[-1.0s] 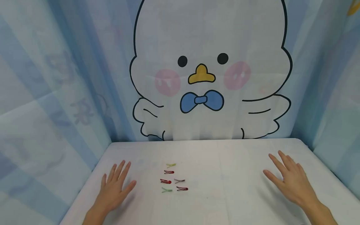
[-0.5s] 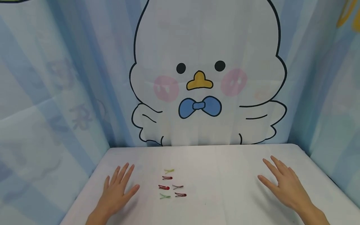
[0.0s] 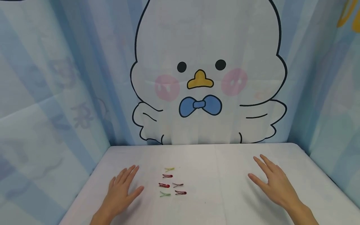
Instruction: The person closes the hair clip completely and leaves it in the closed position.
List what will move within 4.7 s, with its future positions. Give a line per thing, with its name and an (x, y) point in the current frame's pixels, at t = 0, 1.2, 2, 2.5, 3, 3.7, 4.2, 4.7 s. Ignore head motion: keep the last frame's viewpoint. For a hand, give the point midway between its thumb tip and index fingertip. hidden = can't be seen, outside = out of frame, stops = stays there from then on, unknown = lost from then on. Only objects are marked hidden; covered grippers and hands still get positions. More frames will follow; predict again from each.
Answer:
green snap hair clip: (165, 194) (165, 194) (165, 194) (165, 193) (165, 192) (170, 189) (181, 184) (189, 183)
left hand: (143, 175) (160, 184) (163, 193) (163, 192) (162, 191) (167, 188) (178, 184) (185, 184)
right hand: (252, 166) (240, 163) (235, 162) (237, 163) (239, 162) (237, 164) (232, 167) (223, 169)

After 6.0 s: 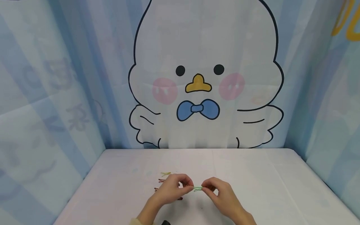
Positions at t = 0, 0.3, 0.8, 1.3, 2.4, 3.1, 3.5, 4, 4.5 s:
green snap hair clip: (198, 188) (199, 185) (199, 183) (198, 184) (201, 183) (208, 178) (215, 176) (219, 174) (217, 169)
left hand: (194, 186) (195, 184) (195, 182) (194, 182) (195, 182) (170, 176) (163, 177) (156, 182) (156, 185)
right hand: (202, 186) (204, 183) (204, 181) (203, 182) (203, 183) (211, 178) (217, 176) (221, 173) (220, 169)

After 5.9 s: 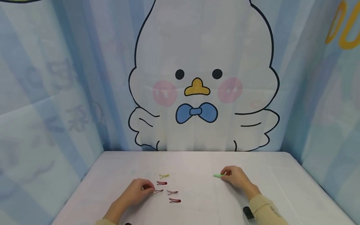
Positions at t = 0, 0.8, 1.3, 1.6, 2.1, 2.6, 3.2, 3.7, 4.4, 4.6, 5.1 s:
red snap hair clip: (158, 191) (172, 177) (187, 169) (190, 171) (191, 173) (191, 171) (189, 175) (190, 175) (194, 179) (197, 178) (202, 174)
left hand: (156, 188) (169, 177) (184, 170) (185, 170) (188, 171) (189, 172) (186, 175) (187, 176) (190, 179) (186, 181) (172, 183)
right hand: (222, 175) (221, 168) (204, 162) (196, 170) (196, 173) (196, 171) (193, 173) (195, 175) (197, 179) (201, 179) (205, 175)

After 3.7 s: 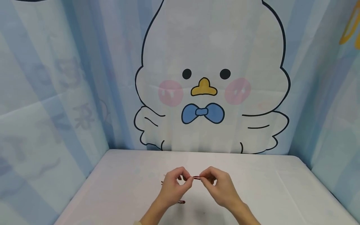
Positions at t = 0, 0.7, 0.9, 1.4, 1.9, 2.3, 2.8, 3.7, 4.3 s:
red snap hair clip: (196, 178) (200, 182) (203, 180) (208, 177) (213, 175) (217, 176) (221, 178) (226, 184) (225, 185)
left hand: (193, 178) (196, 181) (191, 183) (177, 184) (173, 185) (171, 188) (171, 192) (174, 198) (176, 200)
right hand: (201, 177) (203, 182) (207, 181) (211, 177) (215, 176) (219, 177) (224, 179) (228, 184) (227, 184)

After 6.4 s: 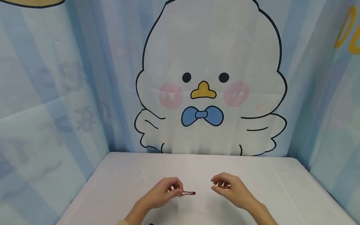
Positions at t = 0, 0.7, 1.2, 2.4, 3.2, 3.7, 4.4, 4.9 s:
red snap hair clip: (188, 193) (194, 189) (195, 185) (198, 179) (202, 179) (212, 176) (220, 182) (226, 188)
left hand: (184, 189) (189, 187) (191, 184) (194, 179) (193, 177) (179, 180) (176, 189) (174, 191)
right hand: (212, 184) (199, 188) (200, 185) (203, 179) (205, 179) (214, 177) (221, 182) (226, 189)

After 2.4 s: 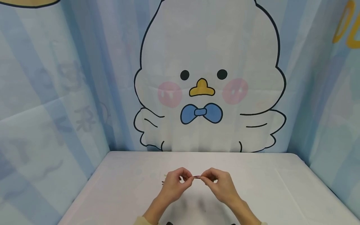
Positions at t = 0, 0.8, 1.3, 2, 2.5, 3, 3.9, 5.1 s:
red snap hair clip: (197, 177) (201, 176) (211, 173) (219, 179) (225, 185) (227, 190) stops
dark red snap hair clip: (178, 192) (178, 192) (178, 192) (178, 192) (178, 192) (178, 192) (178, 191) (190, 185)
left hand: (194, 177) (192, 175) (179, 178) (176, 186) (174, 189) (174, 190) (175, 190) (185, 183)
right hand: (202, 177) (204, 177) (213, 174) (220, 179) (226, 186) (228, 190) (228, 190) (215, 178)

